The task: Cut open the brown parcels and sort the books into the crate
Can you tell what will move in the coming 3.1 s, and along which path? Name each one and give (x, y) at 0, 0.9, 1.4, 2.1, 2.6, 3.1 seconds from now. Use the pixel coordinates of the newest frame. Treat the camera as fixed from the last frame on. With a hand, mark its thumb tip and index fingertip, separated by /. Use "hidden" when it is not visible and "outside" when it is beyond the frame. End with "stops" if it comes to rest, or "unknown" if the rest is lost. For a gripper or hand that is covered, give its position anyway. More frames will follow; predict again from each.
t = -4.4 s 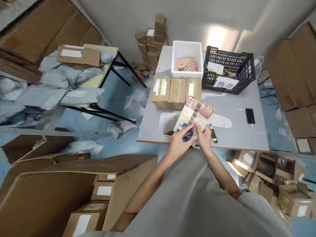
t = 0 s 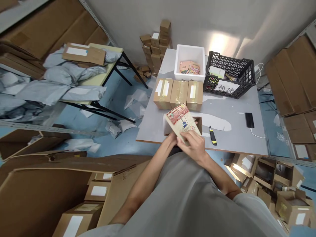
cream book with blue and red cover art: (183, 123) (193, 119) (186, 131) (224, 63) (228, 75) (228, 75)
open brown box with white packing paper: (196, 125) (196, 125) (196, 125) (196, 125) (196, 125) (183, 115)
left hand: (187, 120)/(190, 121) (177, 122)/(173, 119) (177, 132)/(177, 126) (215, 65)/(212, 61) (161, 118)/(155, 115) (169, 118)/(171, 116)
right hand: (180, 137)/(178, 135) (204, 122)/(203, 120) (197, 131)/(197, 126) (234, 64)/(232, 68) (208, 120)/(209, 121) (191, 122)/(186, 119)

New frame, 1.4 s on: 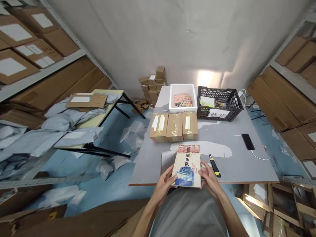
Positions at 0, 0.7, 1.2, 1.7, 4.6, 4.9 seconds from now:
cream book with blue and red cover art: (187, 166) (211, 97) (219, 103) stops
open brown box with white packing paper: (168, 162) (168, 162) (168, 162) (181, 162) outside outside
left hand: (177, 174)/(177, 163) (205, 103)/(202, 99) (159, 158)/(153, 154) (168, 155)/(169, 151) outside outside
right hand: (198, 170)/(197, 161) (221, 99)/(221, 101) (208, 151)/(209, 150) (191, 156)/(185, 152) unknown

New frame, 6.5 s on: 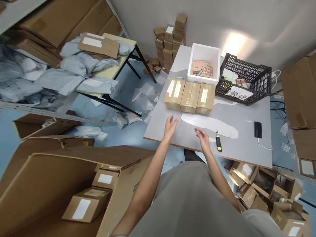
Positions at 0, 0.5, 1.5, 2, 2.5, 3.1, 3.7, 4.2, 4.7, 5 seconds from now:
taped brown parcel with white labels: (174, 93) (171, 93) (185, 132) (190, 135) (190, 134) (187, 136) (187, 136) (187, 135) (189, 133) (189, 136)
left hand: (179, 117)/(174, 114) (182, 97)/(166, 90) (178, 144)/(178, 125) (182, 147)/(176, 128) (178, 145)/(176, 138) (172, 139)/(173, 137) (170, 138)/(173, 140) (169, 137)/(173, 140) (168, 133)/(173, 135) (173, 134)/(173, 132)
right hand: (197, 131)/(196, 129) (188, 109)/(189, 100) (192, 139)/(199, 129) (200, 148)/(205, 141) (200, 146)/(203, 142) (201, 145)/(201, 143) (195, 145)/(199, 145) (197, 148)/(200, 145) (200, 144)/(202, 141) (202, 140)/(202, 138)

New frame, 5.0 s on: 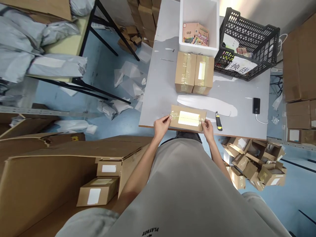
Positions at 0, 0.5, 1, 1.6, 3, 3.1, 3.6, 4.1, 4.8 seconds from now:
taped brown parcel with white labels: (188, 118) (185, 120) (187, 117) (184, 119) (187, 121) (190, 121) (189, 118) (184, 118) (199, 120)
left hand: (171, 117)/(170, 116) (169, 124)/(166, 116) (170, 123)/(172, 120) (167, 123)/(168, 122) (168, 116)/(168, 119) (171, 117)/(172, 121) (178, 118)/(179, 117) (175, 116)/(172, 114) (183, 116)/(183, 120)
right hand: (202, 121)/(201, 120) (198, 130)/(200, 124) (199, 126)/(199, 121) (199, 127)/(198, 125) (205, 122)/(204, 123) (209, 121)/(209, 123) (199, 120)/(199, 117) (196, 119)/(194, 119) (215, 122)/(214, 119)

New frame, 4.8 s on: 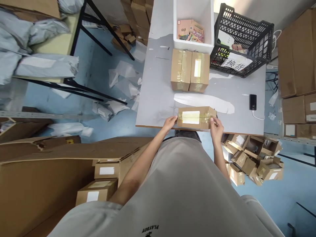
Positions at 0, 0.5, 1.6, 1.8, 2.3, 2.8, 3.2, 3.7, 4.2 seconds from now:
taped brown parcel with white labels: (196, 118) (179, 118) (195, 120) (190, 118) (188, 113) (175, 115) (190, 112) (185, 110) (180, 118)
left hand: (180, 114)/(180, 119) (164, 116)/(163, 115) (201, 137)/(205, 126) (191, 129)/(193, 120) (168, 118)/(171, 116) (167, 122)/(167, 122) (174, 116)/(174, 114) (168, 119)/(165, 110) (160, 117)/(159, 111)
right hand: (212, 119)/(211, 116) (195, 119)/(193, 119) (208, 122)/(205, 124) (206, 121)/(204, 123) (194, 120)/(200, 114) (161, 134)/(164, 122) (197, 115)/(205, 108) (196, 121)/(199, 120) (199, 121)/(200, 121)

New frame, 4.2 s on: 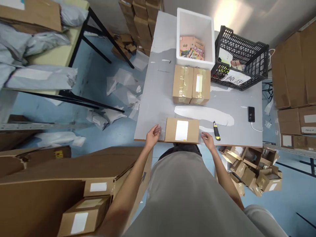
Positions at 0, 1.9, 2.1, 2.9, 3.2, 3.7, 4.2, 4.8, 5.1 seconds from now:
taped brown parcel with white labels: (182, 130) (183, 129) (183, 129) (196, 127) stops
black and yellow utility knife: (216, 131) (208, 128) (204, 127) (218, 131) (219, 125) (187, 130) (188, 130) (195, 130) (215, 130)
left hand: (161, 130)/(160, 124) (168, 120)/(170, 122) (168, 117)/(172, 119) (181, 133)/(177, 123) (183, 132)/(180, 123) (184, 136)/(182, 124) stops
right hand: (201, 134)/(201, 133) (206, 127)/(206, 128) (201, 125)/(202, 125) (216, 131)/(216, 130) (216, 126)/(215, 125) (188, 132)/(186, 127) (189, 132)/(186, 126) (197, 131)/(196, 128) (216, 131)/(215, 130)

